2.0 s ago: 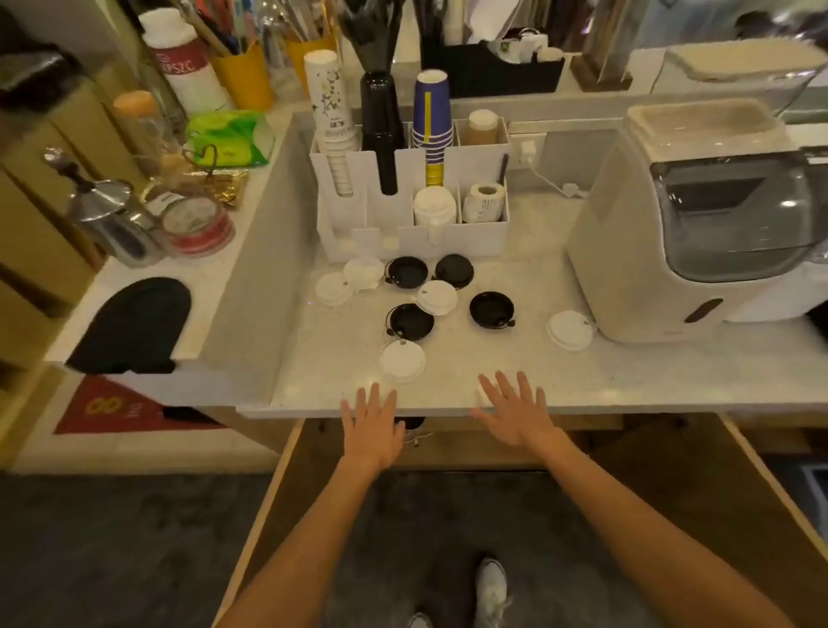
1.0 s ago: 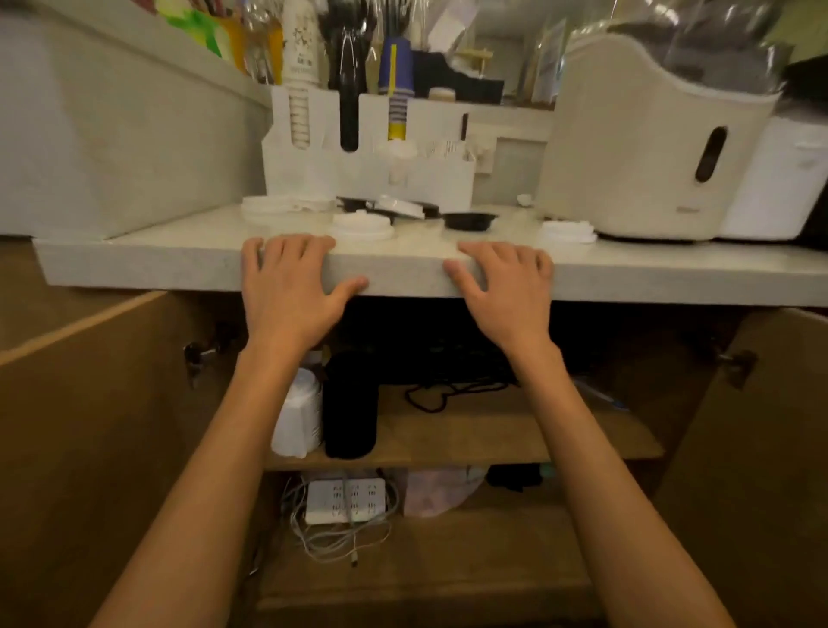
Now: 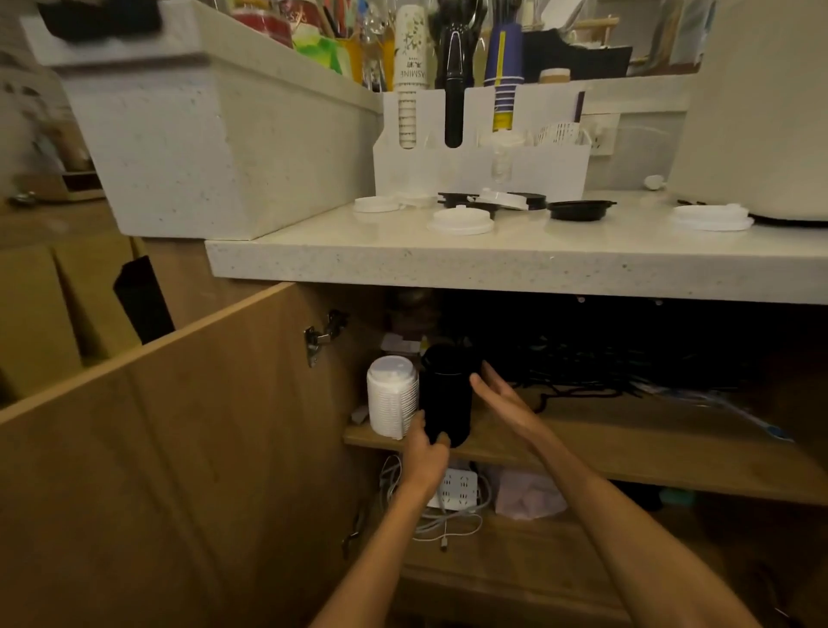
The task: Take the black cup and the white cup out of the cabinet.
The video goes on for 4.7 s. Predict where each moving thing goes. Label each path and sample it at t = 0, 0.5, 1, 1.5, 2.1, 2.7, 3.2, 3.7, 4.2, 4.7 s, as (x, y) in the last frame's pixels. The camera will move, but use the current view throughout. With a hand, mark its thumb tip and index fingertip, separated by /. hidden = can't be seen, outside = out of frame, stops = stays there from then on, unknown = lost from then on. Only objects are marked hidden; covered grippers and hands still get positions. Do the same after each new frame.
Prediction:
black cup (stack of black lids): (448, 395) (461, 404) (446, 431) (367, 471) (336, 464) (341, 462) (377, 482) (394, 481) (345, 312) (291, 108)
white cup (stack of white lids): (392, 396) (392, 396) (392, 396) (392, 396) (386, 399) (405, 408) (489, 461) (528, 487) (676, 2) hidden
left hand: (447, 438)/(427, 412) (454, 447)/(435, 419) (397, 448)/(442, 451) (348, 468)/(389, 459) (317, 477)/(355, 471) (321, 474)/(365, 473) (356, 495)/(397, 487) (362, 488)/(414, 481) (284, 290)/(379, 303) (169, 33)/(306, 125)
right hand: (464, 376)/(477, 363) (457, 417)/(472, 380) (446, 448)/(456, 401) (385, 484)/(364, 441) (371, 409)/(421, 346) (395, 420)/(430, 376) (485, 471)/(526, 415) (541, 527)/(580, 438) (654, 208)/(710, 139) outside

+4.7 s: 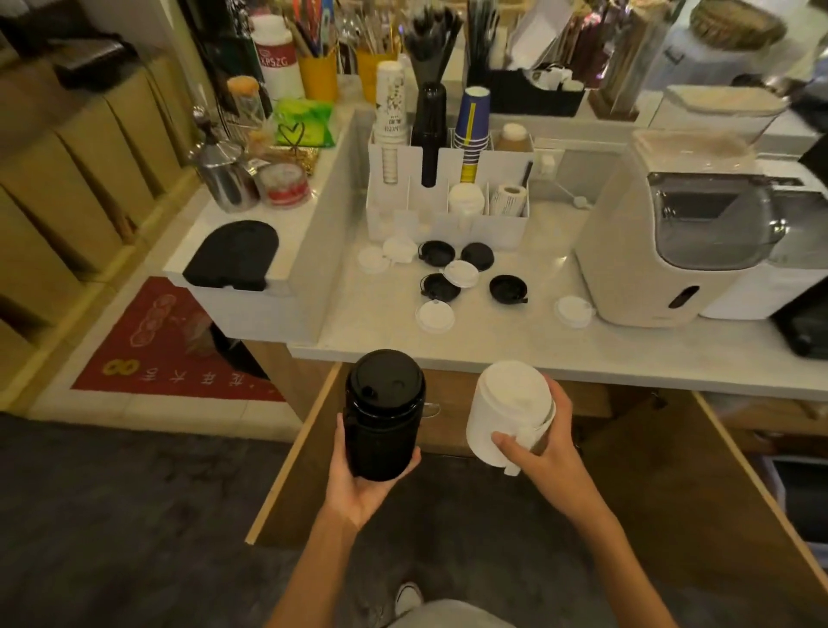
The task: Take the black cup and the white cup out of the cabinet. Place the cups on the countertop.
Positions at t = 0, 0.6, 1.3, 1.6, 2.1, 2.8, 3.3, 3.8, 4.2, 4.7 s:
black cup (stack of black lids): (383, 414) (357, 350) (334, 332) (337, 334) (347, 332) (360, 319) (375, 306) (367, 304) (366, 302) (345, 297)
white cup (stack of white lids): (510, 413) (436, 274) (377, 251) (357, 260) (343, 272) (375, 256) stops
left hand: (348, 418)/(386, 412) (352, 341)/(364, 348) (318, 335)/(343, 332) (323, 332)/(344, 329) (328, 330)/(347, 325) (350, 309)/(359, 316) (352, 318)/(371, 311) (356, 318)/(365, 311) (355, 288)/(342, 305) (336, 283)/(322, 301)
right hand: (491, 439)/(539, 374) (426, 302)/(452, 259) (370, 275)/(391, 242) (350, 283)/(367, 253) (347, 303)/(346, 262) (387, 267)/(406, 232) (383, 322)/(375, 266) (375, 327)/(364, 275) (388, 293)/(387, 284) (356, 292)/(364, 285)

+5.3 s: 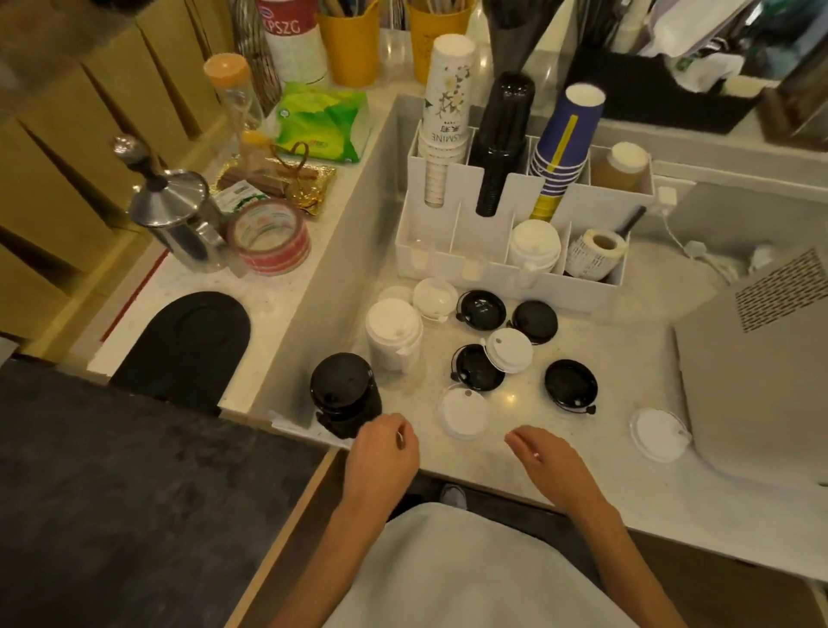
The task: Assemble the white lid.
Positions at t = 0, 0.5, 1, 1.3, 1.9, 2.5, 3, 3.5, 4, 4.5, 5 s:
white cup (stack of white lids): (393, 334) (393, 334) (406, 323) (406, 345) (416, 337) (575, 424) (568, 430) (561, 430) stops
white lid: (508, 350) (508, 350) (508, 350) (508, 350) (508, 350) (508, 350) (508, 350) (510, 351) (519, 341) (531, 334) (462, 352)
left hand: (405, 427)/(406, 438) (419, 363)/(409, 364) (404, 315)/(395, 294) (396, 300)/(372, 292) (426, 313)/(400, 324) (578, 413)/(553, 396) (570, 411)/(555, 397) (504, 321)/(495, 324) (517, 341)/(500, 320) (520, 376)/(514, 347) (447, 315)/(477, 317)
right hand: (507, 438)/(505, 443) (501, 355)/(496, 354) (428, 305)/(429, 315) (404, 299)/(414, 308) (422, 306)/(419, 315) (613, 419)/(591, 413) (597, 423)/(583, 422) (542, 338)/(550, 354) (538, 325)/(540, 333) (528, 330)/(554, 316) (461, 333)/(454, 314)

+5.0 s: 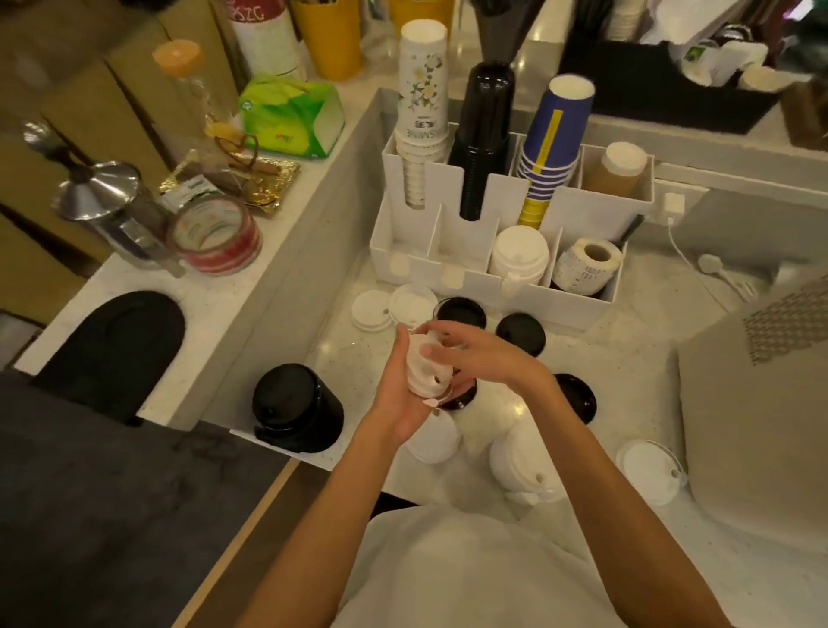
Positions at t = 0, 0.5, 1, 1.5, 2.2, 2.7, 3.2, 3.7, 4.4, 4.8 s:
white lid: (428, 366) (387, 374) (393, 372) (417, 381) hidden hidden hidden hidden hidden hidden
white lid: (373, 309) (361, 312) (414, 322) (414, 359) (382, 373) (402, 375) hidden hidden hidden hidden
white lid: (413, 304) (413, 304) (413, 304) (413, 304) (393, 309) (411, 337) (420, 363) (414, 367) (367, 391) (370, 426)
left hand: (407, 326)/(444, 329) (364, 334)/(387, 339) (360, 337)/(403, 335) (377, 325)/(419, 328) (368, 337)/(381, 337) (378, 329)/(411, 332) (415, 339)/(423, 328) (391, 334)/(415, 329) (367, 361)/(369, 354) (362, 395)/(371, 388)
right hand: (418, 347)/(419, 325) (365, 334)/(365, 293) (393, 326)/(422, 314) (396, 375)/(414, 331) (403, 323)/(382, 290) (426, 350)/(418, 322) (418, 373)/(429, 338) (399, 376)/(418, 336) (414, 421)/(420, 393) (422, 446)/(422, 400)

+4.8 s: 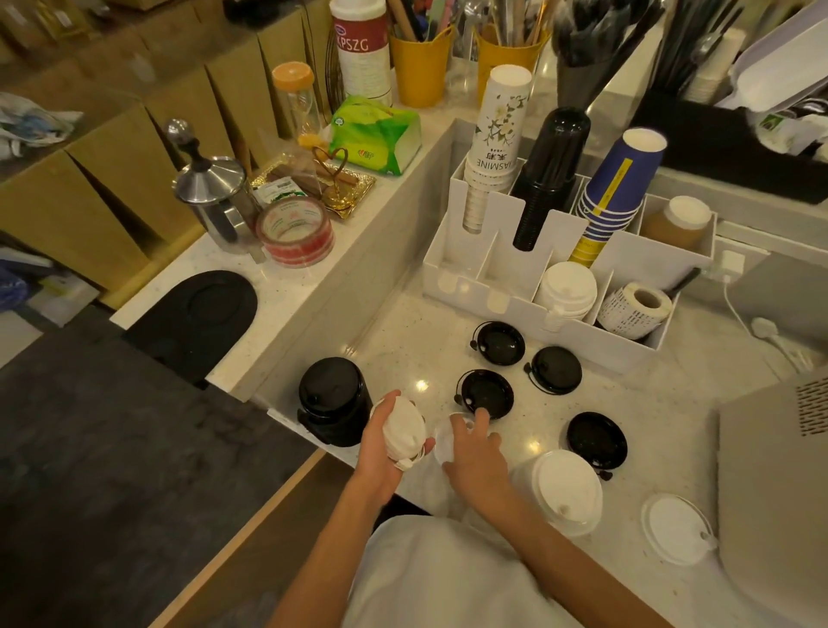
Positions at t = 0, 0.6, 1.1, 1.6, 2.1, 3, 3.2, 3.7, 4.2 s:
white lid: (402, 430) (410, 427) (448, 388) hidden hidden hidden hidden hidden hidden
white lid: (448, 442) (455, 444) (473, 393) (484, 385) (515, 391) (528, 401) (544, 402) (539, 393) (533, 382)
white lid: (678, 528) (678, 528) (678, 528) (678, 528) (678, 528) (678, 528) (678, 528) (668, 518) (675, 496)
left hand: (399, 399)/(407, 394) (399, 393)/(427, 396) (436, 358)/(466, 347) (476, 347)/(499, 339) (546, 376)/(546, 358) (540, 351)/(567, 380) (557, 351)/(585, 385) (556, 356)/(565, 368) (529, 324)/(554, 351)
right hand: (447, 459)/(453, 415) (444, 474)/(449, 406) (456, 412)/(474, 360) (487, 352)/(490, 376) (553, 359)/(510, 431) (508, 407)/(545, 365) (526, 400)/(562, 367) (647, 538)/(679, 498) (651, 509)/(701, 477)

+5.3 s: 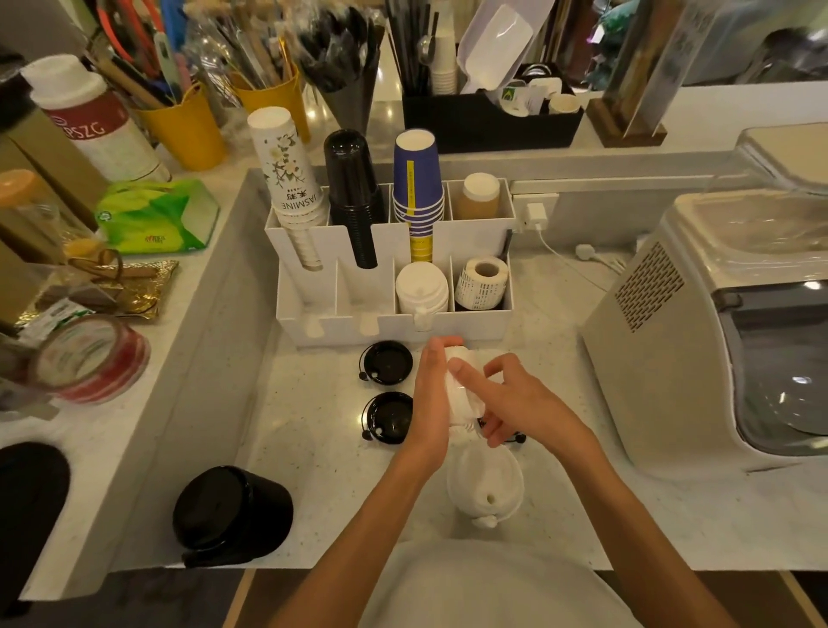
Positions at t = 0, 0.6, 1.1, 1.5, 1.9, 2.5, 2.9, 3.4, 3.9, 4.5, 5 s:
white cup (stack of white lids): (485, 483) (485, 483) (485, 483) (470, 488) (477, 501) (482, 490) (474, 494) (485, 481) (487, 472) (486, 473) (441, 473)
white lid: (464, 386) (465, 390) (487, 469) (470, 465) (469, 465) (474, 473) (470, 472) (482, 469) (485, 461) (485, 465) (435, 463)
left hand: (439, 341)/(466, 342) (444, 352)/(461, 333) (471, 520)/(459, 437) (499, 531)/(473, 429) (501, 518)/(477, 437) (503, 515)/(476, 436) (502, 515)/(471, 438) (502, 511)/(476, 434) (500, 488)/(467, 433) (481, 452)/(460, 435) (425, 459)/(424, 449)
right hand: (452, 360)/(480, 373) (437, 397)/(452, 343) (474, 497)/(491, 429) (456, 490)/(484, 426) (452, 482)/(490, 428) (458, 461)/(484, 403) (457, 487)/(470, 421) (496, 452)/(497, 412) (487, 462)/(501, 412) (501, 453)/(489, 447) (470, 456)/(460, 453)

